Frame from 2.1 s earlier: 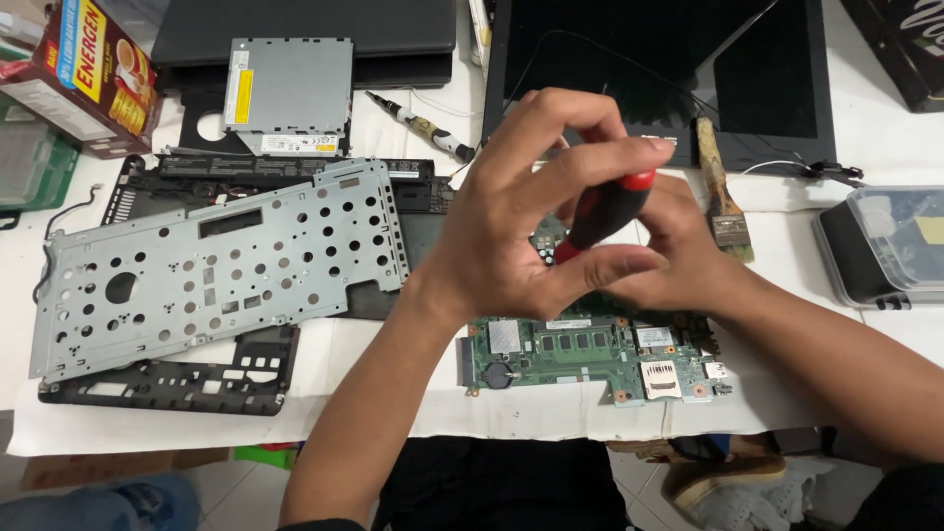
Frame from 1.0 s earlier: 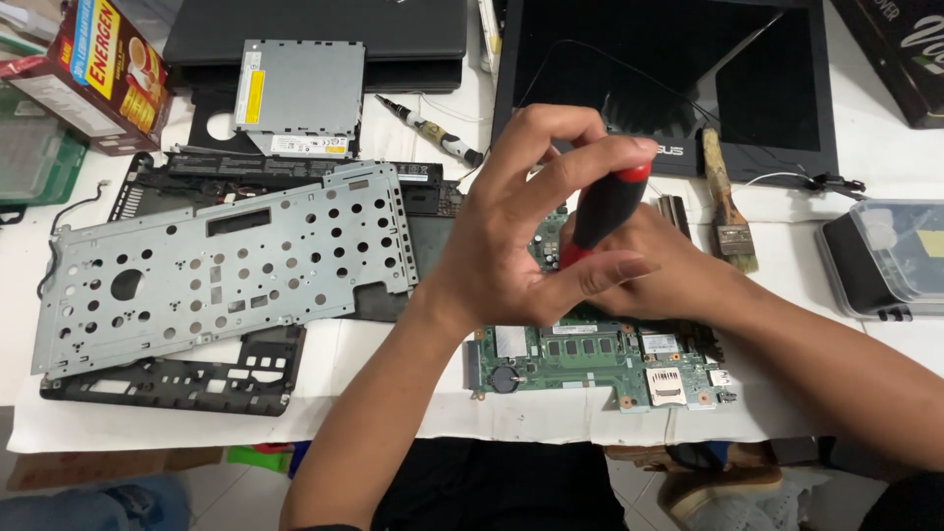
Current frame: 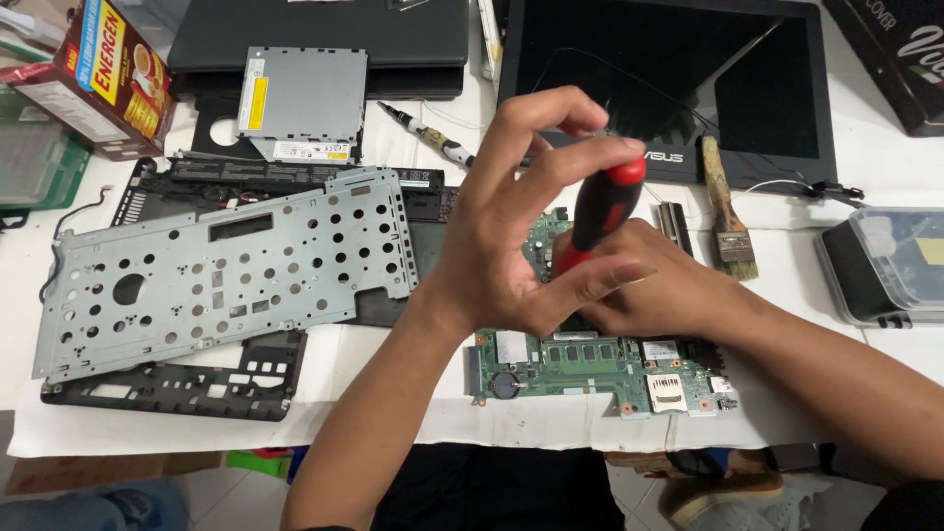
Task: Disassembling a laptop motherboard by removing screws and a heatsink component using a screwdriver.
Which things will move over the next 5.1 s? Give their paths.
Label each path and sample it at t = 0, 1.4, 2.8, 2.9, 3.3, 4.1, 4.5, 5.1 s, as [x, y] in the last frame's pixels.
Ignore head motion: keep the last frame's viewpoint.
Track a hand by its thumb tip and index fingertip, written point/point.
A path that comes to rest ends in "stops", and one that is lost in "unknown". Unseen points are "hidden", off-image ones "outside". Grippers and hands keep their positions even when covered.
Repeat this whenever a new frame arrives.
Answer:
red and black screwdriver: [593, 224] [589, 227] [592, 248] [591, 246] [596, 259] [596, 196] [605, 226] [608, 232]
left hand: [634, 268]/[631, 152] [622, 272]/[623, 168] [661, 320]/[672, 178] [661, 318]/[670, 175] [660, 311]/[673, 176] [658, 288]/[675, 192] [637, 237]/[660, 161] [652, 266]/[661, 164]
right hand: [580, 289]/[576, 295] [569, 288]/[554, 286] [548, 301]/[565, 277] [545, 297]/[561, 279] [554, 304]/[563, 300] [564, 296]/[564, 305] [568, 290]/[565, 287] [602, 283]/[577, 297]

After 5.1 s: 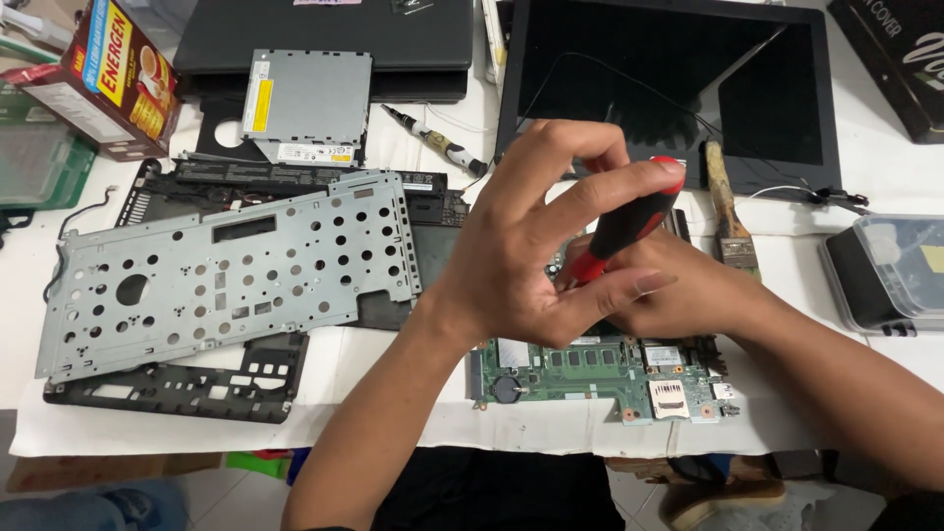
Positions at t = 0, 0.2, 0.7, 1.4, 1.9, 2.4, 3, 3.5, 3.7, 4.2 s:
red and black screwdriver: [614, 236] [621, 242] [609, 247] [606, 240] [635, 261] [636, 250] [621, 210] [660, 197] [667, 184] [669, 170]
left hand: [658, 271]/[668, 169] [660, 277]/[671, 169] [661, 287]/[653, 186] [660, 298]/[651, 184] [662, 288]/[675, 193] [653, 284]/[652, 198] [625, 257]/[605, 244] [639, 267]/[619, 261] [618, 243]/[611, 239] [579, 291]/[565, 278]
right hand: [606, 287]/[581, 301] [595, 295]/[577, 306] [592, 297]/[586, 309] [598, 300]/[581, 305] [598, 310]/[586, 309] [585, 313]/[572, 311] [618, 270]/[624, 211] [662, 178]/[627, 191] [674, 146]/[649, 178] [669, 130]/[667, 150]

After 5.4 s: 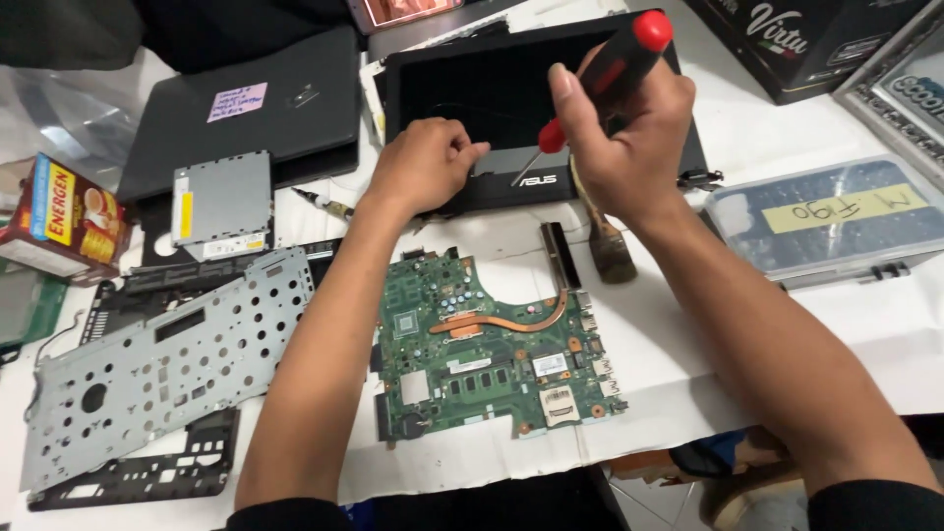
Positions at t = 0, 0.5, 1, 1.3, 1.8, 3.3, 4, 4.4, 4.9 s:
red and black screwdriver: [581, 106] [568, 116] [554, 136] [548, 140] [549, 146] [545, 152] [525, 247] [509, 252] [508, 255]
right hand: [558, 70]/[577, 92] [549, 78]/[571, 102] [537, 108]/[556, 119] [531, 118]/[549, 124] [529, 125]/[549, 133] [526, 120]/[553, 112] [497, 239]/[505, 218] [481, 255]/[492, 231] [482, 249]/[494, 228]

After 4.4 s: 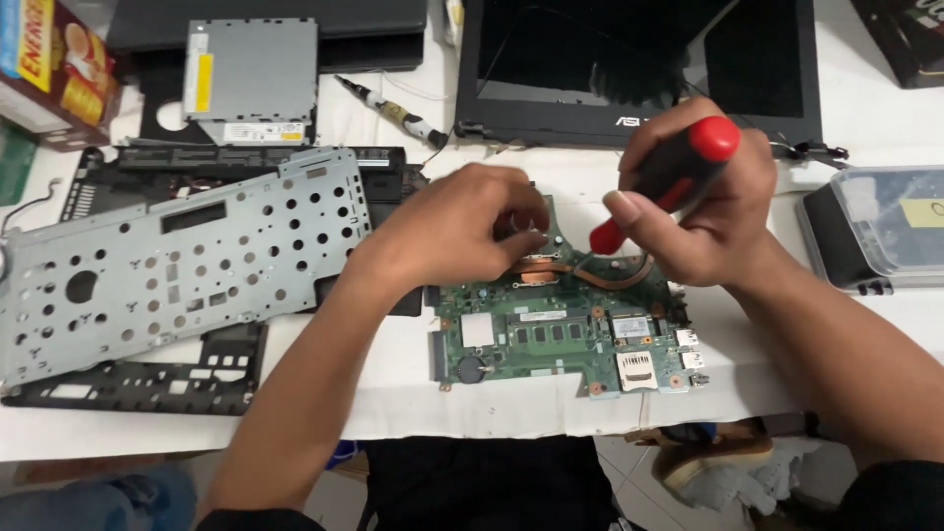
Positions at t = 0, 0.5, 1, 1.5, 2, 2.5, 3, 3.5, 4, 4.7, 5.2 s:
red and black screwdriver: [649, 195] [642, 199] [641, 199] [624, 218] [603, 219] [599, 217] [593, 208] [622, 236] [627, 205] [623, 211] [615, 207]
left hand: [541, 244]/[542, 240] [547, 267]/[539, 259] [550, 267]/[540, 261] [583, 284]/[592, 287] [585, 285]/[568, 289] [582, 286]/[551, 289] [567, 287]/[566, 292] [579, 291]/[563, 290] [589, 276]/[589, 277] [601, 287]/[564, 278] [605, 286]/[564, 267]
right hand: [612, 193]/[628, 166] [614, 186]/[627, 163] [611, 192]/[623, 171] [607, 241]/[585, 185] [650, 211]/[612, 149] [605, 166]/[624, 149] [624, 159]/[620, 134] [639, 238]/[656, 159] [632, 197]/[638, 118] [624, 205]/[638, 120] [615, 213]/[632, 121]

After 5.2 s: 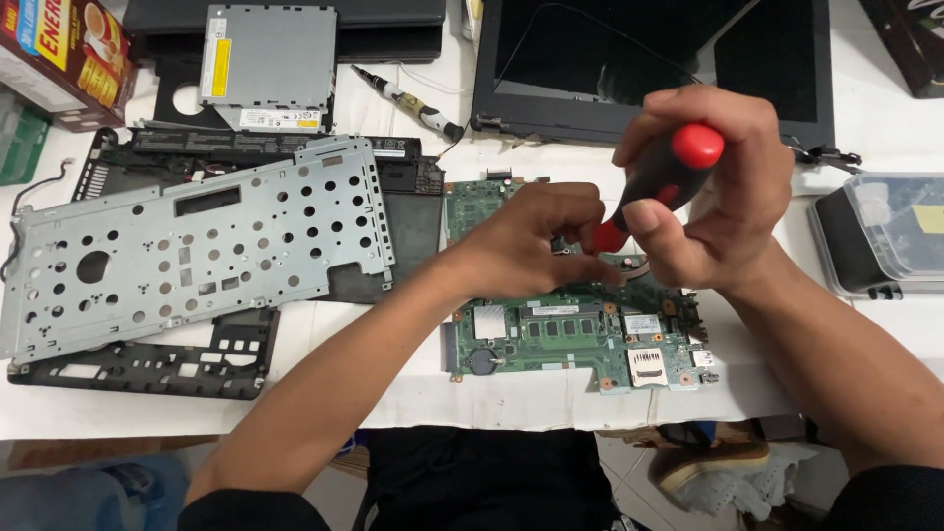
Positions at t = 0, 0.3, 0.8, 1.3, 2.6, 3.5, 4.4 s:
left hand: [621, 280]/[581, 261] [619, 279]/[589, 268] [623, 277]/[580, 259] [615, 278]/[597, 280] [623, 287]/[571, 263] [607, 280]/[592, 286] [610, 288]/[568, 277]
right hand: [644, 203]/[663, 113] [639, 210]/[664, 115] [626, 200]/[659, 107] [628, 196]/[667, 107] [611, 195]/[655, 101] [606, 198]/[650, 106] [598, 200]/[641, 109]

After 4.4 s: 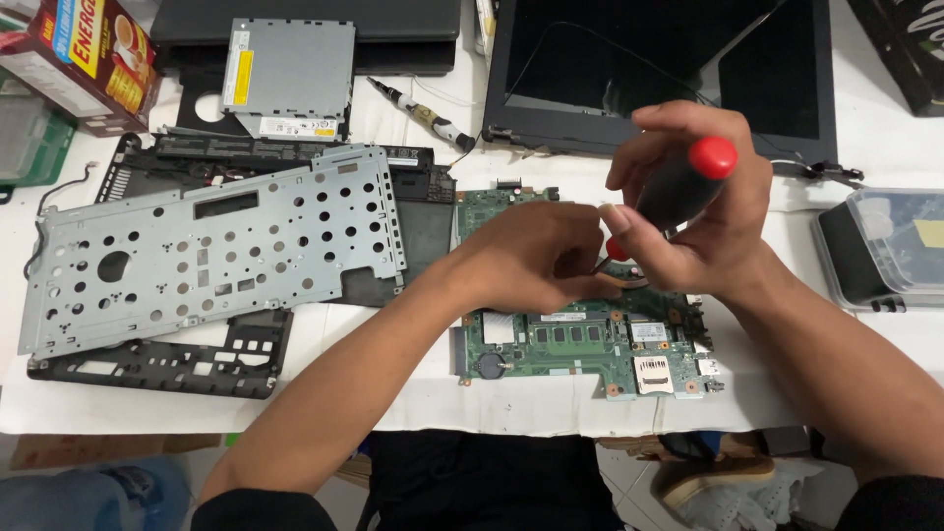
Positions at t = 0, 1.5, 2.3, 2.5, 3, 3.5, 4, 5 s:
red and black screwdriver: [658, 207] [642, 212] [633, 186] [632, 185] [664, 162] [785, 99] [854, 57] [825, 60]
left hand: [614, 296]/[573, 284] [618, 297]/[572, 290] [588, 291]/[564, 292] [592, 300]/[560, 289] [564, 282]/[554, 289] [594, 238]/[550, 253] [598, 100]/[586, 107] [571, 122]/[584, 110]
right hand: [604, 209]/[646, 122] [585, 216]/[610, 146] [587, 202]/[613, 181] [594, 197]/[618, 155] [647, 141]/[664, 115] [822, 51]/[844, 35] [911, 2]/outside [837, 18]/[853, 8]

